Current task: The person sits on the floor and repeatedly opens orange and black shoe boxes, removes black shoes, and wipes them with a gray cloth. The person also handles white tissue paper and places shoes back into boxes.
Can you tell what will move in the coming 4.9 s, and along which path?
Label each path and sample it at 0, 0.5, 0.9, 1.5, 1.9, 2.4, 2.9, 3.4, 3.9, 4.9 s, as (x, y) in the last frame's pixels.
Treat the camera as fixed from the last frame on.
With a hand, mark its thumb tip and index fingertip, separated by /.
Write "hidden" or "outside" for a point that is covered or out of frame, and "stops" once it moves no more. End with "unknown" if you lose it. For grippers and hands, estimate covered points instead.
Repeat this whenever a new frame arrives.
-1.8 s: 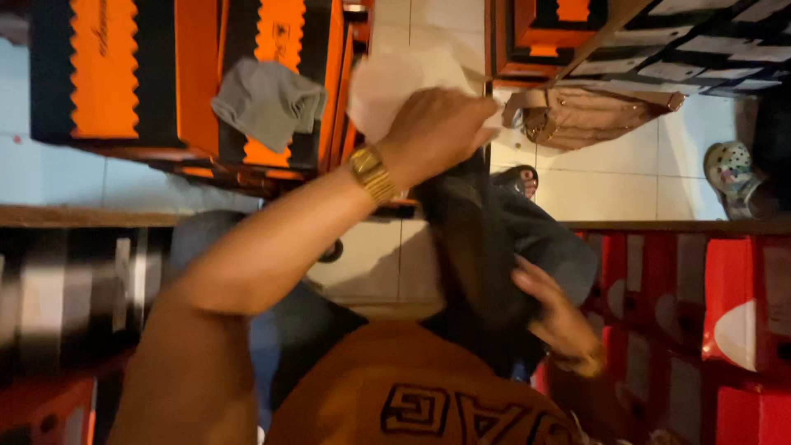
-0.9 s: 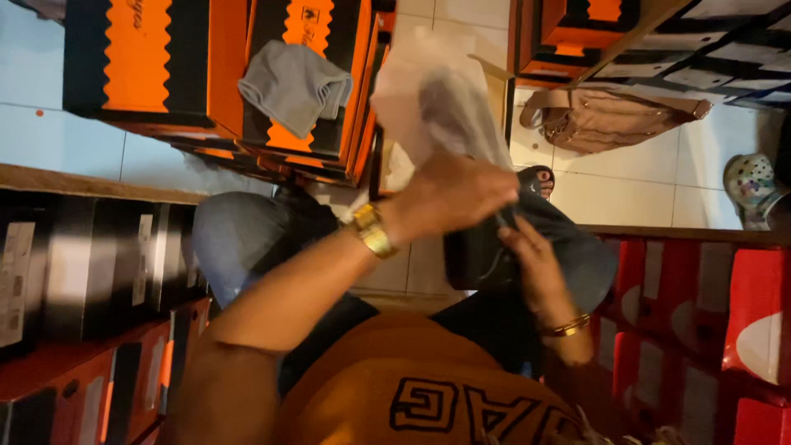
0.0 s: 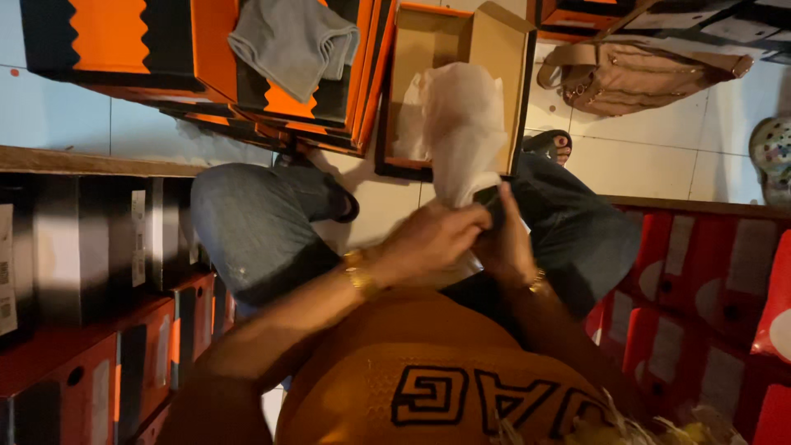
black shoe: (472, 167) (449, 173) (464, 113) (423, 138) (429, 114) (433, 110) (428, 85) (426, 76) hidden hidden
white tissue shoe sleeve: (462, 130) (429, 149) (457, 95) (411, 121) (429, 105) (430, 103) (426, 78) (426, 70) hidden hidden
orange and black shoe box: (439, 93) (439, 93) (439, 93) (439, 93) (439, 93) (439, 93) (439, 93) (431, 63) (430, 65) outside
left hand: (477, 238)/(486, 229) (497, 220)/(512, 207) (464, 177)/(485, 153) (439, 162)/(437, 108) (423, 179)/(409, 136) (445, 176)/(427, 128) (418, 151)/(419, 129) (383, 112)/(392, 127) (413, 133)/(398, 147) (494, 78)/(491, 53)
right hand: (508, 190)/(478, 198) (468, 213)/(473, 194) (466, 169)/(493, 144) (433, 127)/(433, 125) (455, 174)/(451, 171) (467, 143)/(473, 133) (438, 184)/(430, 189) (473, 150)/(471, 144) (438, 134)/(471, 132) outside

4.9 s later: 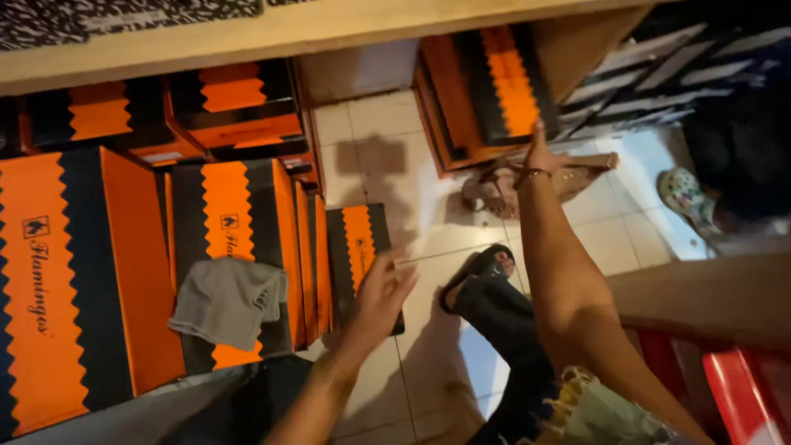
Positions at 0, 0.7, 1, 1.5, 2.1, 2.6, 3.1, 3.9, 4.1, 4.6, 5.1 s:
gray cloth: (229, 302) (229, 302) (242, 280) (283, 261) (305, 359) (433, 354) (504, 274) (450, 304) (447, 314) (435, 314) (431, 312)
orange and black shoe box: (504, 82) (478, 69) (491, 117) stops
orange and black shoe box: (43, 290) (43, 290) (43, 290) (80, 287) (178, 251) (361, 265) (365, 282) (377, 283) (379, 279) (381, 274) (391, 298)
black shoe: hidden hidden hidden hidden hidden hidden hidden (353, 285) (353, 285) (364, 274) (197, 330)
left hand: (412, 281)/(404, 255) (227, 331)/(178, 302) (278, 332)/(250, 299) outside (114, 324)/(73, 338) (358, 317)/(322, 301) (367, 317)/(347, 313) (447, 325)/(446, 300) (378, 303)/(377, 284) (396, 294)/(393, 278) (274, 281)/(235, 300)
right hand: (536, 106)/(570, 140) (525, 57)/(474, 24) (310, 310)/(303, 252) (294, 279)/(296, 265) (306, 373)/(272, 317) (433, 369)/(413, 341) (479, 282)/(491, 258) (450, 304)/(451, 278) (451, 336)/(444, 308) (443, 338)/(432, 307) (427, 318)/(424, 304)

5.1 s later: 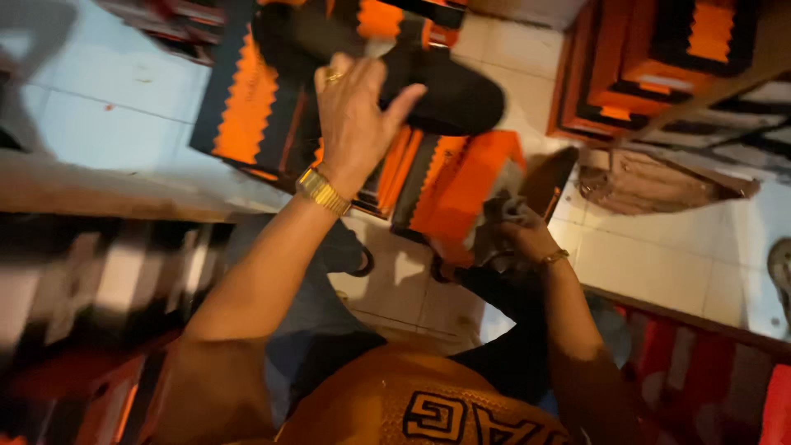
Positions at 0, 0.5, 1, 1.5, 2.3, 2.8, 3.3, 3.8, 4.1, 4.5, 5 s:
gray cloth: (498, 231) (505, 195) (521, 242) (501, 228) (493, 148) (484, 61) (466, 87) (402, 218) (480, 217) (482, 129) (438, 129)
orange and black shoe box: (476, 195) (499, 215) (522, 198) (513, 187) (439, 182) (435, 226) stops
black shoe: (383, 74) (383, 146) (362, 144) (355, 128) (351, 120) (412, 146) (403, 158) (378, 132) (399, 132) (393, 139) (383, 129)
left hand: (424, 95)/(382, 101) (399, 176)/(380, 183) (366, 154)/(361, 174) (352, 148)/(348, 167) (359, 153)/(362, 166) (416, 172)/(396, 193) (410, 156)/(401, 171) (391, 116)/(381, 132) (405, 105)/(414, 91) (439, 240)/(435, 197) (448, 170)/(435, 147)
right hand: (494, 233)/(496, 220) (504, 196)/(511, 202) (526, 215)/(511, 213) (496, 198)/(521, 219) (451, 267)/(441, 286) (508, 101)/(509, 65) (463, 131)/(464, 87) (435, 264)/(411, 196) (477, 223)/(493, 204) (478, 151)/(473, 149) (464, 204)/(460, 109)

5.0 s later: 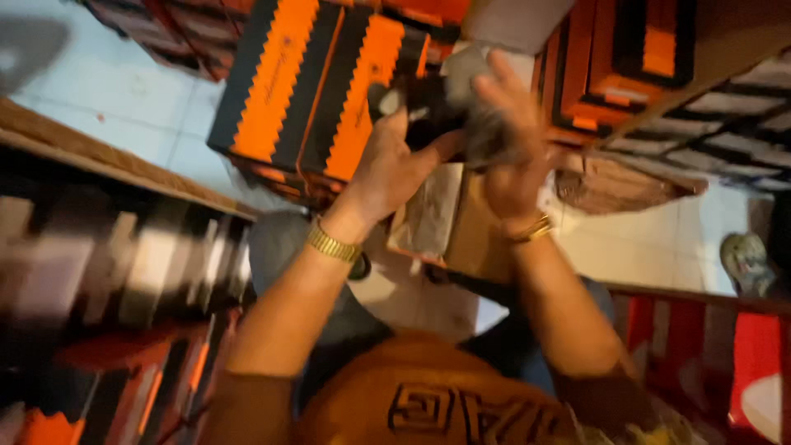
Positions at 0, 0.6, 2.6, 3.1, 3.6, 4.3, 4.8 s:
gray cloth: (480, 105) (403, 86) (440, 163) (612, 225) (545, 236) (529, 228) (528, 244)
black shoe: (426, 111) (365, 79) (342, 89) (345, 100) stops
black shoe: (446, 189) (446, 189) (446, 189) (446, 189) (451, 181) (462, 130) (416, 111)
white tissue shoe sleeve: (430, 210) (430, 210) (430, 210) (430, 210) (447, 187) (465, 139) (429, 116)
left hand: (483, 143)/(468, 127) (376, 69)/(386, 58) (338, 159)/(325, 115) (436, 194)/(435, 167) (475, 210)/(428, 181) (470, 171)/(460, 151) (410, 164)/(432, 138)
right hand: (505, 162)/(493, 91) (402, 125)/(408, 85) (460, 184)/(444, 159) (641, 242)/(644, 221) (580, 207)/(569, 226) (534, 198)/(530, 193) (531, 216)/(545, 179)

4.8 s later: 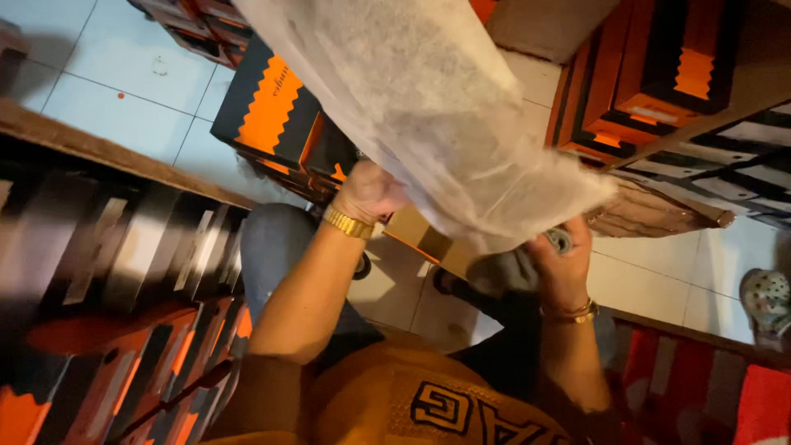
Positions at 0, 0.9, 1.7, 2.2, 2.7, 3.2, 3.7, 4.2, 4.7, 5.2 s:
gray cloth: (519, 262) hidden hidden (559, 322) (485, 238) (613, 65) (512, 155) (455, 209) (420, 191) (553, 112)
black shoe: (414, 111) (418, 164) (462, 212) (538, 207) (523, 98) (477, 130) (419, 100) (398, 95) (430, 131) (465, 143)
white tissue shoe sleeve: (426, 117) (420, 166) (457, 207) (408, 104) outside stops
left hand: (404, 166)/(429, 141) (389, 175)/(409, 161) (394, 103)/(402, 98) unknown
right hand: (524, 234)/(544, 195) (495, 264)/(507, 240) (531, 332)/(540, 293) (552, 309)/(568, 304) (484, 232)/(506, 223) (609, 47)/(665, 13) (554, 177)/(575, 134) (527, 238)/(514, 222) (445, 194)/(443, 171) (584, 80)/(558, 58)

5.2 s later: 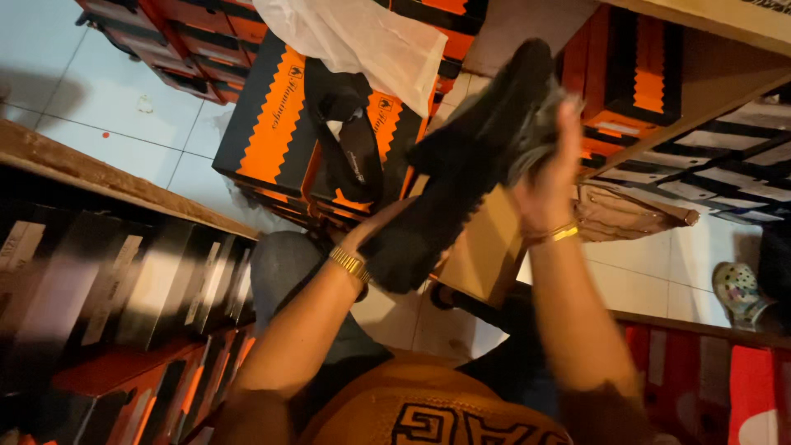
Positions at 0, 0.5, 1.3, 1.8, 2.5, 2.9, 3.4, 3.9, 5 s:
gray cloth: (540, 136) (526, 126) (497, 107) (474, 141) (433, 58) (448, 106) (392, 130) (410, 150) (427, 170)
black shoe: (460, 167) (458, 176) (448, 148) (397, 92) (384, 95) (370, 85) (337, 79) (335, 109) (351, 171)
left hand: (429, 221)/(445, 218) (451, 311)/(477, 234) (466, 173)/(463, 126) (405, 86)/(392, 45) (391, 102)/(380, 57) (366, 88)/(356, 49) (315, 64)/(302, 36) (289, 118)/(280, 85) (360, 235)/(339, 193)
right hand: (565, 108)/(540, 90) (486, 148)/(469, 149) (494, 124)/(479, 108) (483, 193)/(491, 127) (433, 62)/(434, 48) (451, 96)/(439, 95) (397, 146)/(395, 123) (416, 171)/(405, 138) (432, 178)/(426, 162)

